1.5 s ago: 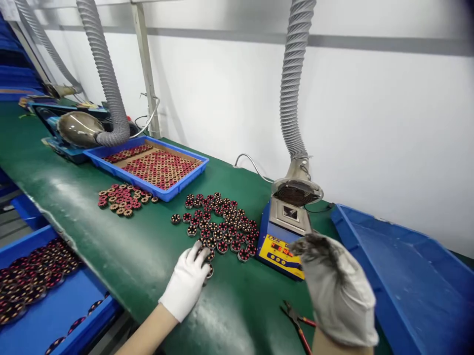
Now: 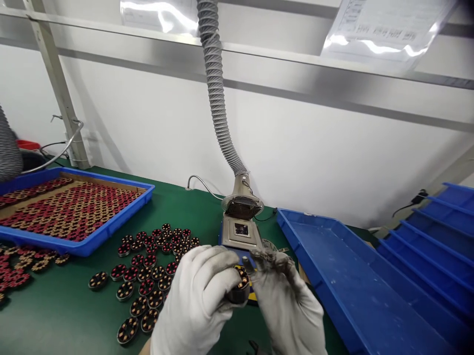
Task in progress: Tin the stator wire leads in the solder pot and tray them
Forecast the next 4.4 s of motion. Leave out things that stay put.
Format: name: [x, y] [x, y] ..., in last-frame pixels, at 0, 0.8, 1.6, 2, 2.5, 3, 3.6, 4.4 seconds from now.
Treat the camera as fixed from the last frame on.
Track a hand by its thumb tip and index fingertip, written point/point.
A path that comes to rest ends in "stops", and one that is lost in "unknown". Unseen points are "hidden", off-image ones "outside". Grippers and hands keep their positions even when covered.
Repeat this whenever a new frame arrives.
round stator with copper coils: [238, 284] [227, 272] [221, 277] [222, 274] [232, 268] [229, 277] [231, 276] [239, 277]
left hand: [248, 306]/[240, 277] [204, 259]/[215, 253] [202, 262]/[211, 259] [203, 261]/[211, 256] [210, 268]/[216, 253] [199, 256]/[205, 251] [206, 273]/[215, 265] [210, 259]/[210, 243]
right hand: [281, 265]/[270, 259] [237, 274]/[227, 255] [232, 273]/[222, 258] [232, 272]/[226, 253] [242, 268]/[228, 257] [240, 274]/[226, 261] [240, 274]/[229, 258] [222, 285]/[239, 277]

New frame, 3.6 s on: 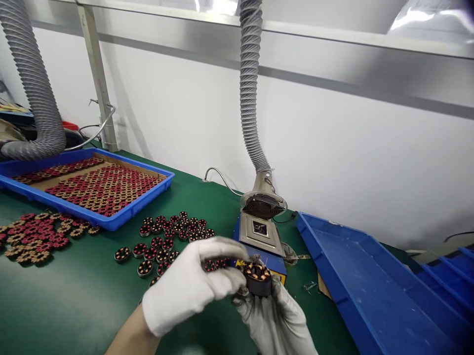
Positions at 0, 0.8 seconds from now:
left hand: [235, 270]/[247, 264] [241, 256]/[241, 239]
right hand: [274, 279]/[258, 258] [249, 285]/[273, 282]

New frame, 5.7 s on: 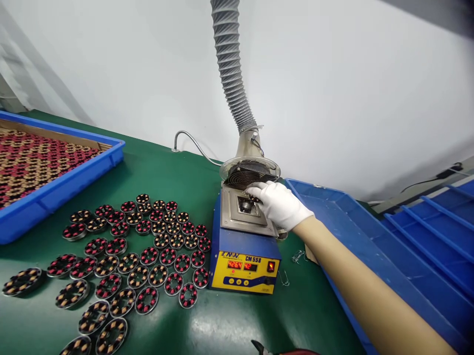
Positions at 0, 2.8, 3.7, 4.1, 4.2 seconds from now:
round stator with copper coils: [76, 348] outside [255, 294] [246, 298] [247, 309]

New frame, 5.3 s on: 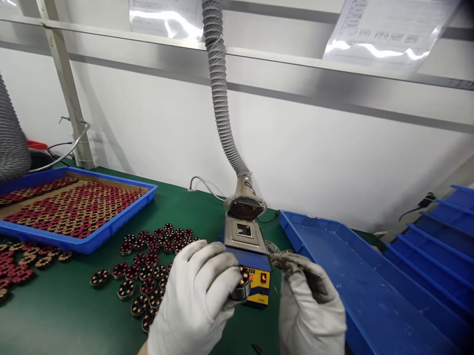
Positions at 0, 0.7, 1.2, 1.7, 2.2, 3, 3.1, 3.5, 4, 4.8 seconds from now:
round stator with copper coils: [239, 283] [237, 270] [229, 270] [235, 274] [227, 272] [234, 269] [235, 272] [231, 274] [232, 277] [230, 283]
left hand: [228, 280]/[239, 275] [235, 291]/[239, 261] [213, 259]/[220, 245] [222, 287]/[233, 253] [218, 276]/[228, 263] [217, 284]/[225, 250] [227, 293]/[235, 260] [206, 266]/[215, 246] [207, 270]/[216, 255] [200, 276]/[212, 279]
right hand: [282, 267]/[287, 267] [246, 272]/[241, 253] [240, 275]/[232, 254] [249, 270]/[237, 260] [236, 274]/[226, 254] [250, 267]/[239, 258] [251, 267]/[241, 257] [246, 274]/[233, 256] [248, 278]/[235, 257] [247, 282]/[237, 259]

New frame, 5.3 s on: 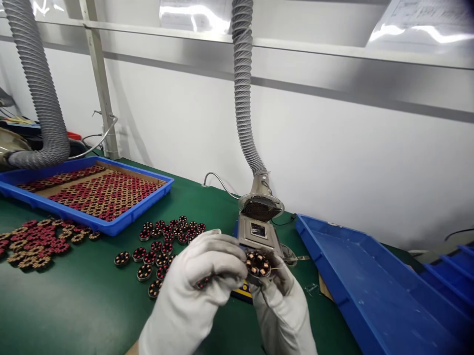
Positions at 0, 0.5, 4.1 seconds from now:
round stator with copper coils: [258, 266] [259, 277] [288, 231]
left hand: [237, 271]/[247, 282] [229, 251]/[231, 244] unknown
right hand: [259, 276]/[266, 253] [242, 283]/[268, 274] [293, 232]/[289, 222]

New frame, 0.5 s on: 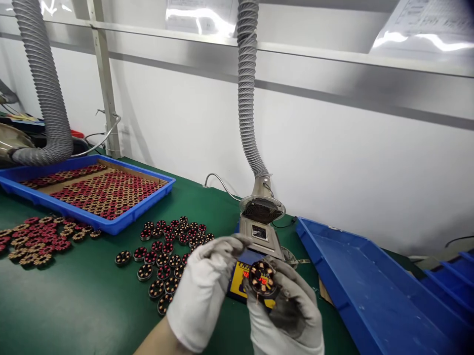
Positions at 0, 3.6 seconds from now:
round stator with copper coils: [262, 279] [290, 234]
right hand: [245, 285]/[272, 276] [295, 235]/[291, 224]

